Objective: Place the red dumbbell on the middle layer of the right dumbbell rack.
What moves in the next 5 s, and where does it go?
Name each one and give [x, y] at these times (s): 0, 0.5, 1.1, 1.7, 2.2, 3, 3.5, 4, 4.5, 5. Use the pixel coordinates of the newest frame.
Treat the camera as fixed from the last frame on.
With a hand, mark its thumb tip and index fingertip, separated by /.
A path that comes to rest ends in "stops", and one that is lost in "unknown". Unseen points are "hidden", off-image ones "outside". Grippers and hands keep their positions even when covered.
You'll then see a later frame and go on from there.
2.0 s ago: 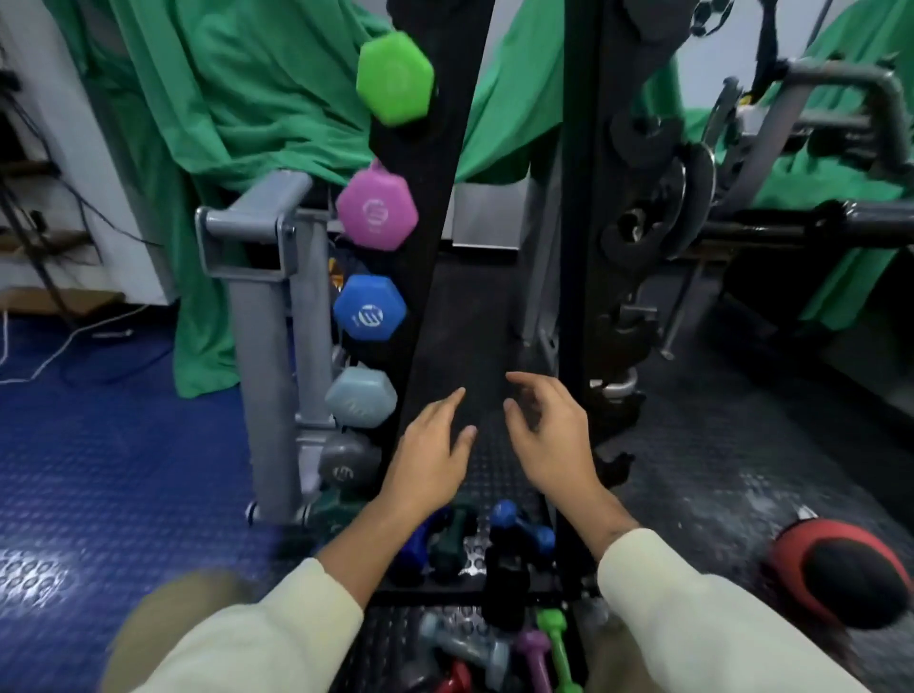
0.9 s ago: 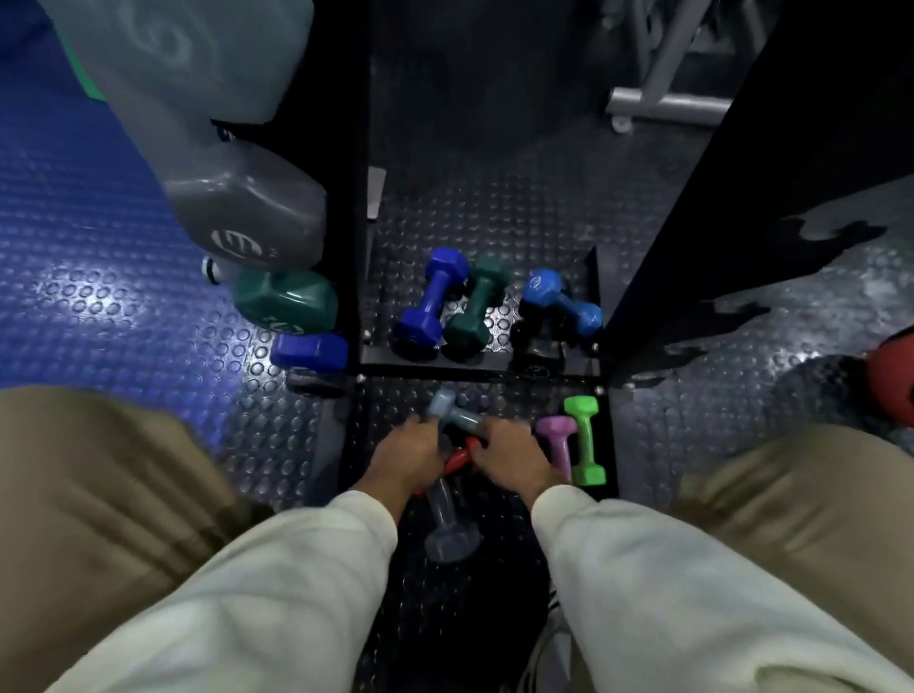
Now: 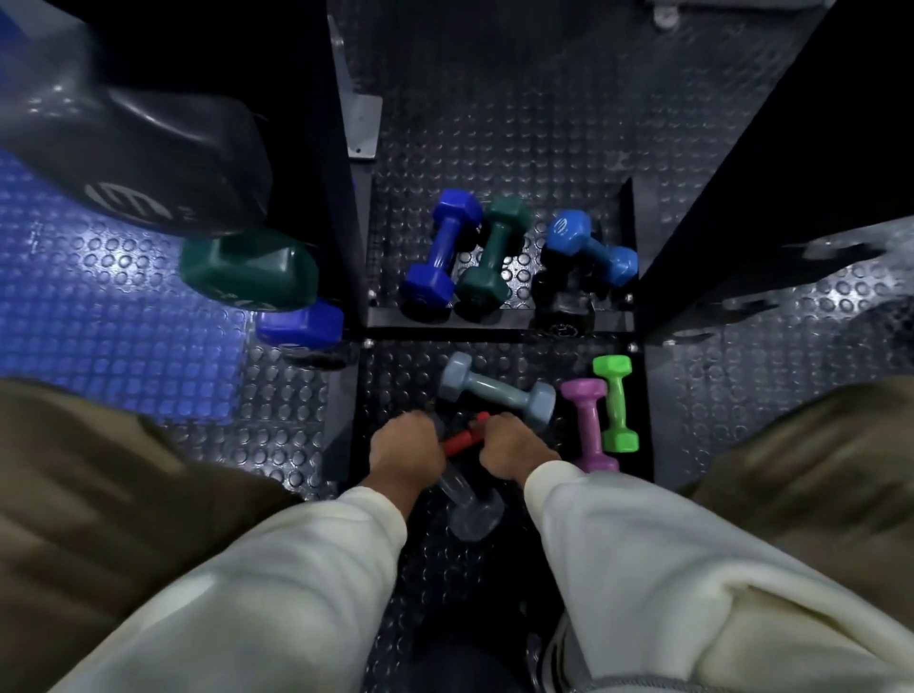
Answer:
red dumbbell: [460, 442] [454, 449] [460, 436] [479, 361] [554, 141] hidden hidden hidden hidden hidden
dark gray dumbbell: [454, 486] [437, 512] [437, 513] [437, 513] hidden hidden hidden hidden hidden hidden
left hand: [435, 442]/[426, 434] [408, 475]/[394, 462] [449, 452]/[432, 436] [448, 372]/[455, 347] [476, 190]/[476, 96] unknown
right hand: [484, 440]/[475, 432] [493, 440]/[479, 435] [488, 433]/[487, 418] [497, 369]/[510, 338] [606, 171]/[620, 126] unknown

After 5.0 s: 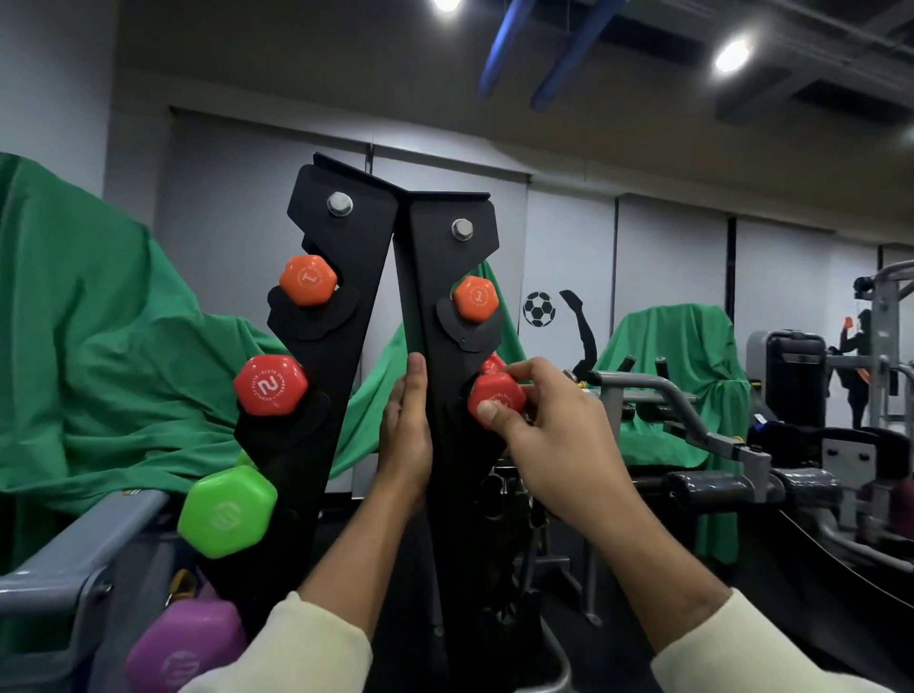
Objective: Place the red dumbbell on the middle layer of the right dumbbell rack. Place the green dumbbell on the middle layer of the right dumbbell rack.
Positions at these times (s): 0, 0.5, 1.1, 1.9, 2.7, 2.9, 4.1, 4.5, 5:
left hand: [421, 362]/[435, 372] [421, 361]/[440, 371] [459, 448]/[425, 397] [457, 440]/[426, 387] [389, 649]/[372, 566] outside outside outside outside
right hand: [480, 404]/[498, 383] [488, 399]/[505, 350] [474, 410]/[484, 355] [469, 412]/[481, 361] [442, 613]/[441, 559] outside outside outside outside

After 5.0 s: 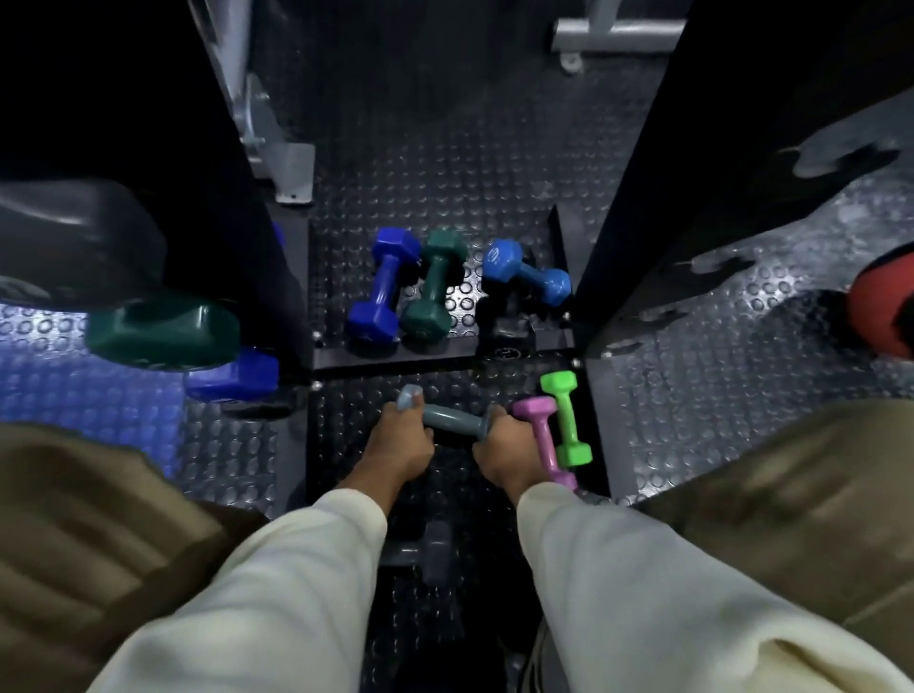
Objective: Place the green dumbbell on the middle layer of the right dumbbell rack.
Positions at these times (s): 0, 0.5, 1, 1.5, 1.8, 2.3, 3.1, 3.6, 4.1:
bright green dumbbell: [567, 419] [567, 419] [565, 416] [560, 420] [527, 391] [449, 368] [475, 165] hidden hidden
left hand: [429, 427]/[418, 389] [430, 426]/[417, 390] [468, 402]/[456, 379] [487, 402]/[481, 381] [504, 392]/[478, 360] [443, 340]/[429, 363] [411, 141]/[384, 167] unknown
right hand: [483, 442]/[492, 428] [525, 414]/[523, 411] [556, 411]/[550, 416] [551, 414]/[556, 414] [520, 406]/[523, 387] [461, 381]/[461, 354] [536, 156]/[588, 70] unknown

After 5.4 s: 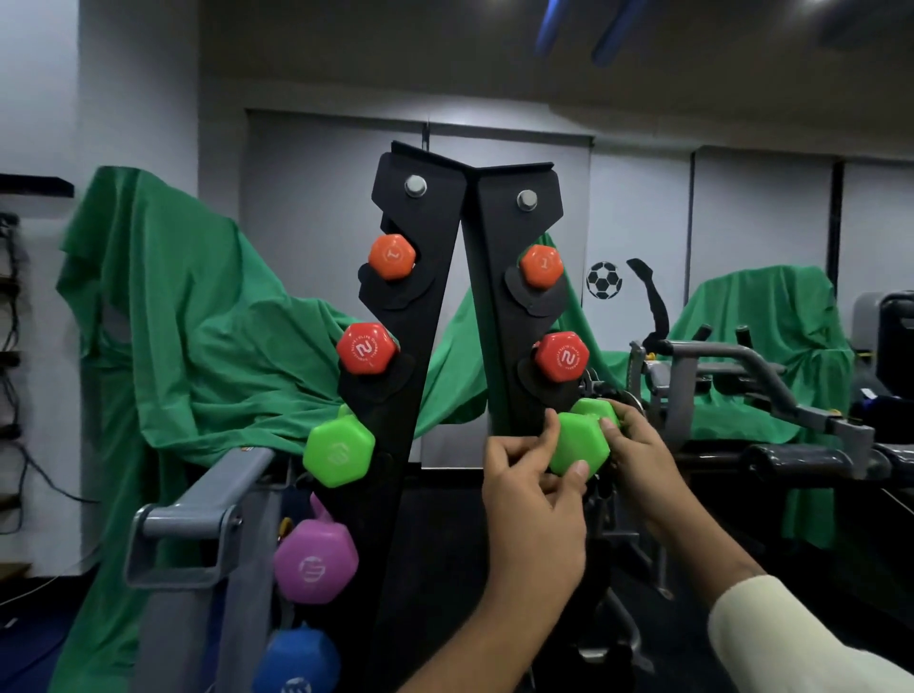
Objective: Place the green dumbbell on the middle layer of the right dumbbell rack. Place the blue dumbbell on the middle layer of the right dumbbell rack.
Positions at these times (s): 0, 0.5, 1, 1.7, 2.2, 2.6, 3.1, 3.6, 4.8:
bright green dumbbell: [583, 437] [584, 448] [581, 449] [578, 449] [578, 450] [575, 451] [572, 452] [577, 451] [581, 456]
left hand: [579, 460]/[548, 406] [584, 464]/[572, 412] [494, 444]/[505, 446] [531, 401]/[512, 388] [536, 492]/[502, 430] [543, 499]/[499, 433] [546, 534]/[508, 463] [546, 533]/[504, 464] outside/[441, 642]
right hand: [600, 421]/[592, 406] [568, 421]/[567, 424] [623, 436]/[608, 425] [561, 471]/[568, 415] [577, 485]/[576, 415] [569, 476]/[583, 411] [565, 474]/[570, 417] [565, 474]/[570, 417] [535, 676]/[541, 615]

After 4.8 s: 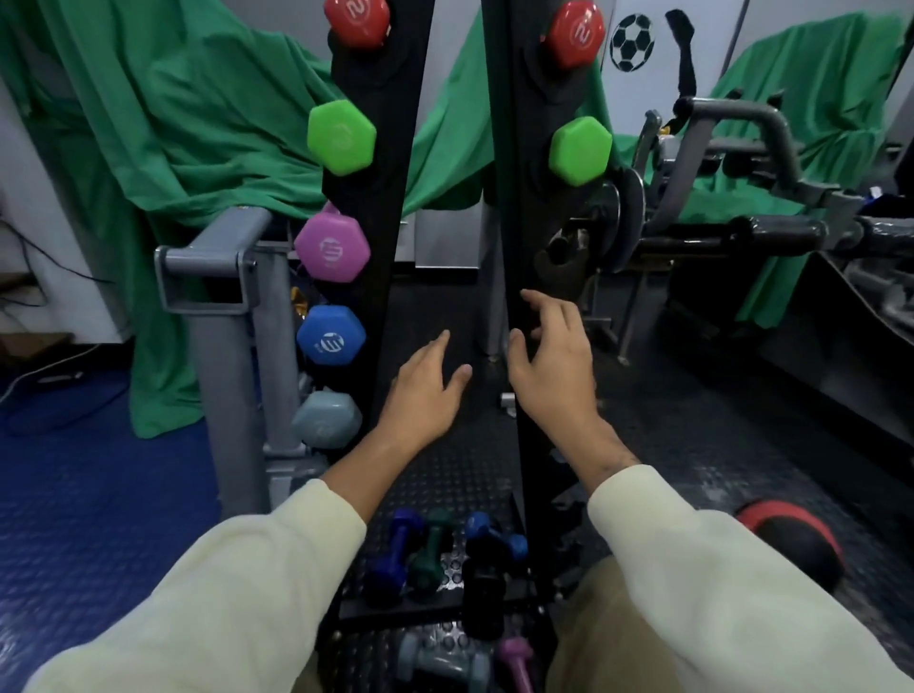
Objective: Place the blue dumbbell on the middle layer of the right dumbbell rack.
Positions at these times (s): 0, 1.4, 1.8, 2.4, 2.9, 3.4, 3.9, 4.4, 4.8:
left hand: [468, 367]/[443, 329] [430, 629]/[413, 591] [435, 657]/[411, 610] [439, 672]/[420, 629] [424, 684]/[417, 668] [429, 686]/[411, 650] [432, 585]/[423, 577] [482, 525]/[471, 503] [485, 537]/[485, 523]
right hand: [517, 331]/[526, 293] [473, 622]/[493, 599] [462, 657]/[483, 635] [451, 682]/[473, 659] [459, 691]/[470, 652] outside/[468, 655] [465, 562]/[473, 556] [493, 564]/[500, 563] [492, 565]/[499, 565]

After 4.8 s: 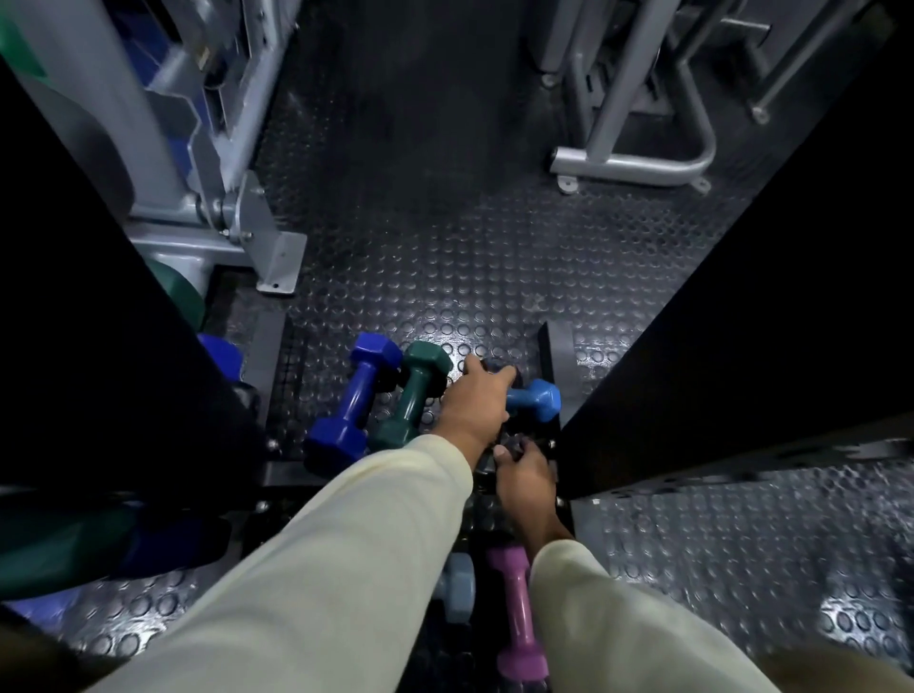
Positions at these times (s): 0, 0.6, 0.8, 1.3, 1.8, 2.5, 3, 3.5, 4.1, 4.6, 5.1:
medium blue dumbbell: [520, 397] [486, 424] [462, 418] [455, 426] [534, 485] hidden hidden hidden hidden hidden hidden
left hand: [498, 409]/[501, 386] [448, 440]/[456, 414] [421, 436]/[410, 382] [404, 455]/[379, 383] [426, 522]/[405, 454] unknown
right hand: [502, 451]/[512, 445] [502, 432]/[528, 407] [487, 426]/[502, 410] [499, 440]/[531, 403] [723, 669]/[856, 445] unknown

